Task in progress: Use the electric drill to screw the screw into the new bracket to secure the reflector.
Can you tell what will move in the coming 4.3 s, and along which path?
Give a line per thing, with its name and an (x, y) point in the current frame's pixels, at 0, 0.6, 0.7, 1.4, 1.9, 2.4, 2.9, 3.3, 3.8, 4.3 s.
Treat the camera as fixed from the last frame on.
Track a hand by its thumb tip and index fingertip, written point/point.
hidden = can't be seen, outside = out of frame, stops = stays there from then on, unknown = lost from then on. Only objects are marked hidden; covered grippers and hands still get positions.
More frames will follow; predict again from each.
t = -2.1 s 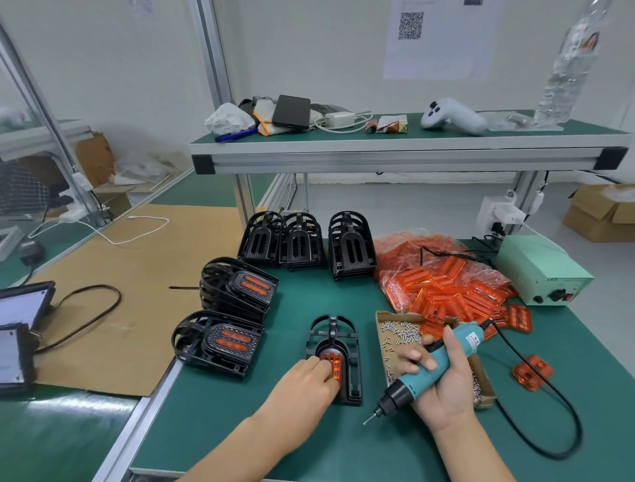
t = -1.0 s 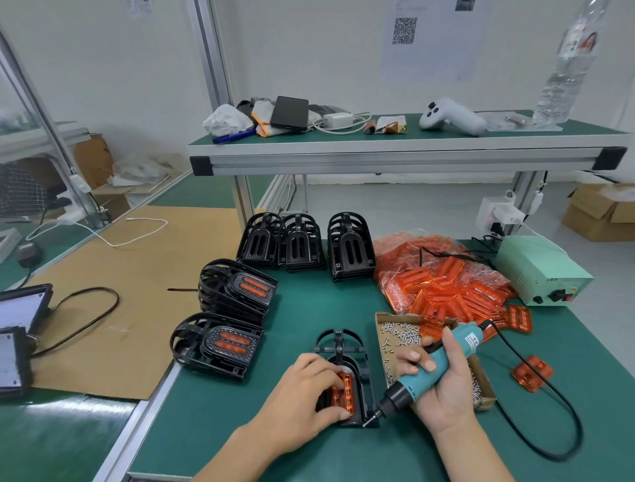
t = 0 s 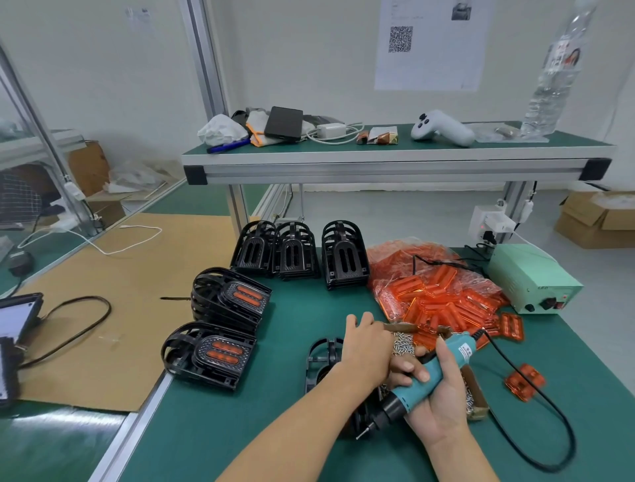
teal electric screwdriver: (424, 383) (423, 382) (423, 382) (427, 380) (428, 381) (425, 375) (383, 324) (351, 313) (353, 311) (326, 318)
black plastic bracket: (325, 376) (325, 376) (325, 376) (325, 376) (325, 376) (325, 376) (333, 396) (336, 396) stops
small silver screw: hidden hidden hidden (359, 434) (361, 427) (350, 412) (330, 387) hidden hidden hidden
left hand: (383, 349)/(380, 346) (383, 349)/(379, 343) (386, 346)/(385, 345) (362, 412)/(358, 425) (358, 425)/(357, 438) (345, 405)/(352, 429) (332, 391)/(333, 386) (337, 383)/(336, 387) (337, 381)/(338, 382) (333, 385)/(332, 383)
right hand: (433, 337)/(419, 354) (433, 337)/(420, 354) (433, 337)/(420, 354) (438, 338)/(422, 353) (443, 340)/(427, 355) (439, 336)/(423, 352) (363, 295)/(365, 312) (326, 294)/(331, 319) (329, 291)/(333, 311) (297, 309)/(310, 326)

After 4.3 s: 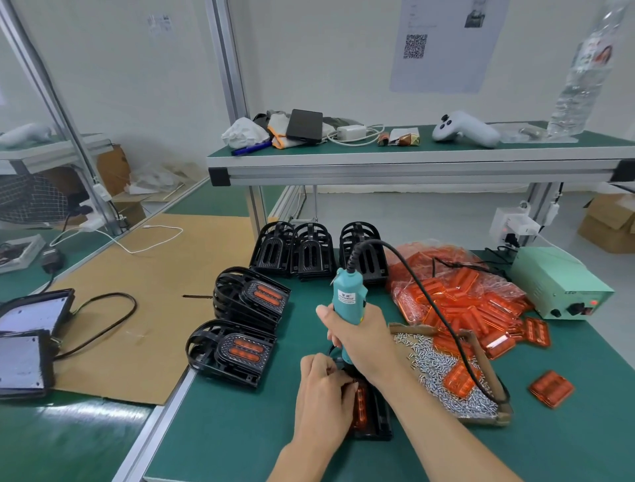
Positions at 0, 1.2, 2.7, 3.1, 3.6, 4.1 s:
teal electric screwdriver: (348, 318) (354, 328) (459, 387) (460, 383) stops
black plastic bracket: (363, 397) (362, 398) (352, 383) stops
orange reflector: (359, 407) (359, 408) (351, 396) stops
left hand: (354, 385)/(352, 383) (359, 400)/(353, 393) (404, 372)/(404, 361) (382, 402)/(385, 401) (390, 424)/(395, 437) (391, 416)/(395, 439)
right hand: (320, 309)/(332, 326) (322, 323)/(339, 344) (475, 343)/(457, 357) (478, 344)/(461, 355) stops

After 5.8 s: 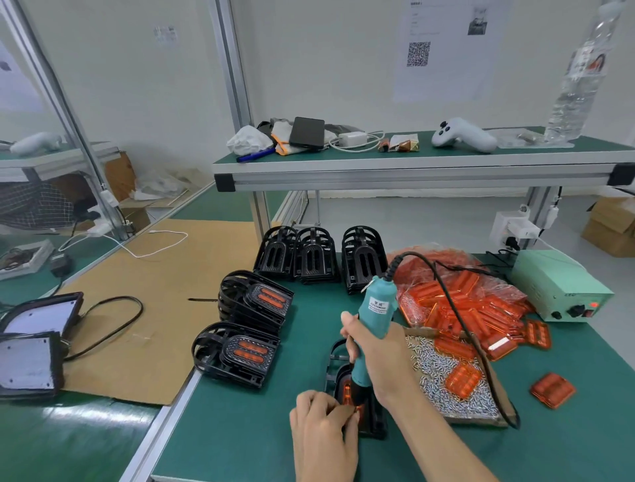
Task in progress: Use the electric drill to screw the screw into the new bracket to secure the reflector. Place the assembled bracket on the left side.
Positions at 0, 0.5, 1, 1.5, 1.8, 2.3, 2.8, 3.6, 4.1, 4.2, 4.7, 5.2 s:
teal electric screwdriver: (370, 338) (362, 339) (357, 345) (357, 347) (353, 350) (423, 340) (452, 382) stops
black plastic bracket: (353, 391) (354, 393) (355, 393) (355, 394) (355, 396) (355, 390) (358, 388) (314, 385) (287, 366) (261, 352) (233, 348) (236, 348)
orange reflector: (350, 400) (351, 403) (353, 407) (353, 409) (354, 411) (354, 401) (354, 396) (316, 394) (301, 374) (276, 356) (245, 344) (250, 346)
small silver screw: (368, 418) (361, 416) (355, 415) (353, 417) (354, 419) hidden hidden hidden hidden hidden hidden hidden
left hand: (362, 431)/(357, 420) (359, 433)/(355, 419) (362, 438)/(357, 422) (364, 442)/(355, 424) (364, 443)/(355, 427) (363, 439)/(358, 424) (403, 435)/(364, 392) (297, 375)/(272, 400) (272, 392)/(266, 383) (252, 382)/(237, 357) (232, 367)/(197, 355) (238, 368)/(184, 353)
right hand: (345, 316)/(348, 342) (334, 322)/(342, 349) (329, 330)/(346, 363) (327, 339)/(342, 363) (322, 342)/(333, 361) (420, 304)/(407, 316) (467, 343)/(448, 354) (466, 343)/(448, 356) (459, 339)/(443, 355) stops

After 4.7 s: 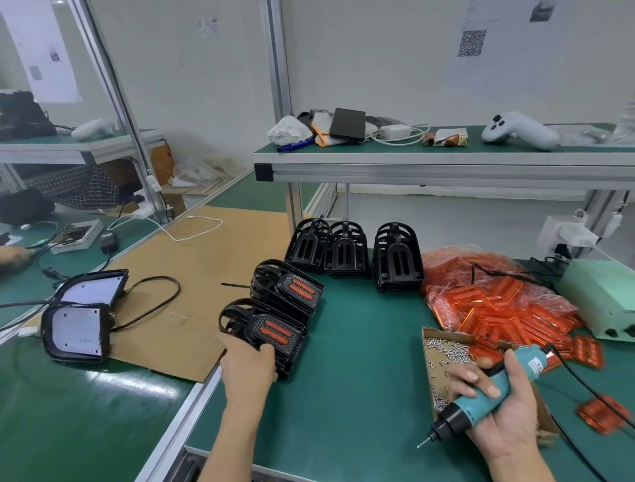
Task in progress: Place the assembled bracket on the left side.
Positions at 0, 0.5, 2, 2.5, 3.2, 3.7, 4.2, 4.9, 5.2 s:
black plastic bracket: (347, 247) (347, 247) (347, 247) (349, 241) (353, 227) (387, 404) (394, 409) (425, 423) (425, 423)
left hand: (262, 353)/(230, 338) (268, 354)/(219, 335) (344, 271)/(338, 254) unknown

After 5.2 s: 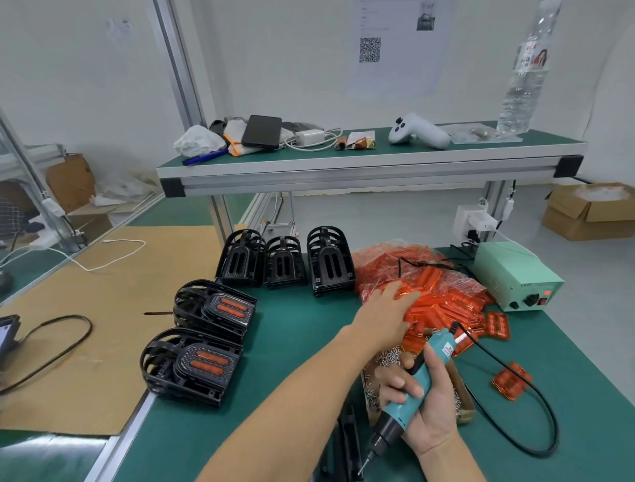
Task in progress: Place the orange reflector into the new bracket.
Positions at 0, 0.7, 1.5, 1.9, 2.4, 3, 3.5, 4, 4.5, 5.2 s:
black plastic bracket: (339, 447) (339, 447) (339, 447) (339, 447) (339, 447) (339, 447) (320, 441) (318, 444) stops
orange reflector: hidden hidden hidden hidden (409, 334) (321, 339) (315, 460) (314, 463) stops
left hand: (406, 321)/(418, 290) (401, 291)/(401, 283) (404, 343)/(411, 340) (401, 351)/(412, 342) (409, 359)/(412, 348) (315, 325)/(320, 313) (333, 416)/(335, 412) (331, 422)/(331, 413) (331, 472)/(330, 424) (335, 472)/(333, 424)

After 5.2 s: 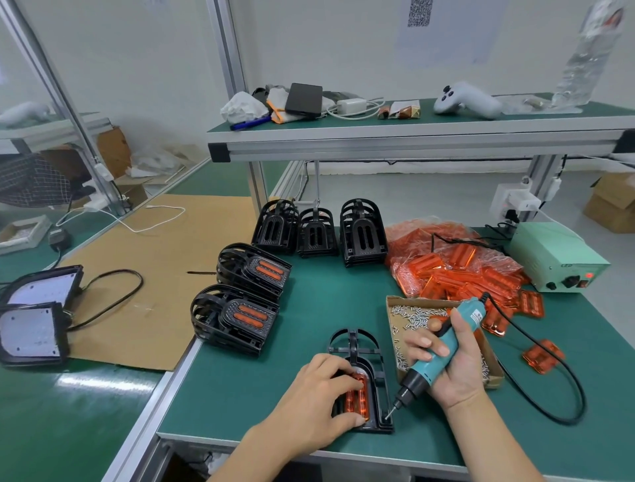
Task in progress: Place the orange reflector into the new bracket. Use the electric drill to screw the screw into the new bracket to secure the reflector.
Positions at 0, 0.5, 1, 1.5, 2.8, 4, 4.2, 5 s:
teal electric screwdriver: (440, 352) (440, 353) (440, 353) (440, 354) (451, 350) (442, 337) (442, 327) (387, 301)
small silver screw: hidden hidden hidden hidden (395, 391) (373, 378) (376, 370) hidden
left hand: (367, 416)/(365, 378) (392, 326)/(394, 319) (395, 328)/(397, 315) (398, 326)/(399, 331) (388, 395)/(384, 405) (368, 363)/(374, 394) (372, 370)/(373, 386) (364, 373)/(360, 373)
right hand: (449, 311)/(435, 329) (449, 309)/(435, 328) (452, 312)/(437, 329) (451, 311)/(435, 329) (470, 313)/(452, 328) (459, 298)/(440, 314) (451, 286)/(436, 305) (360, 284)/(371, 294)

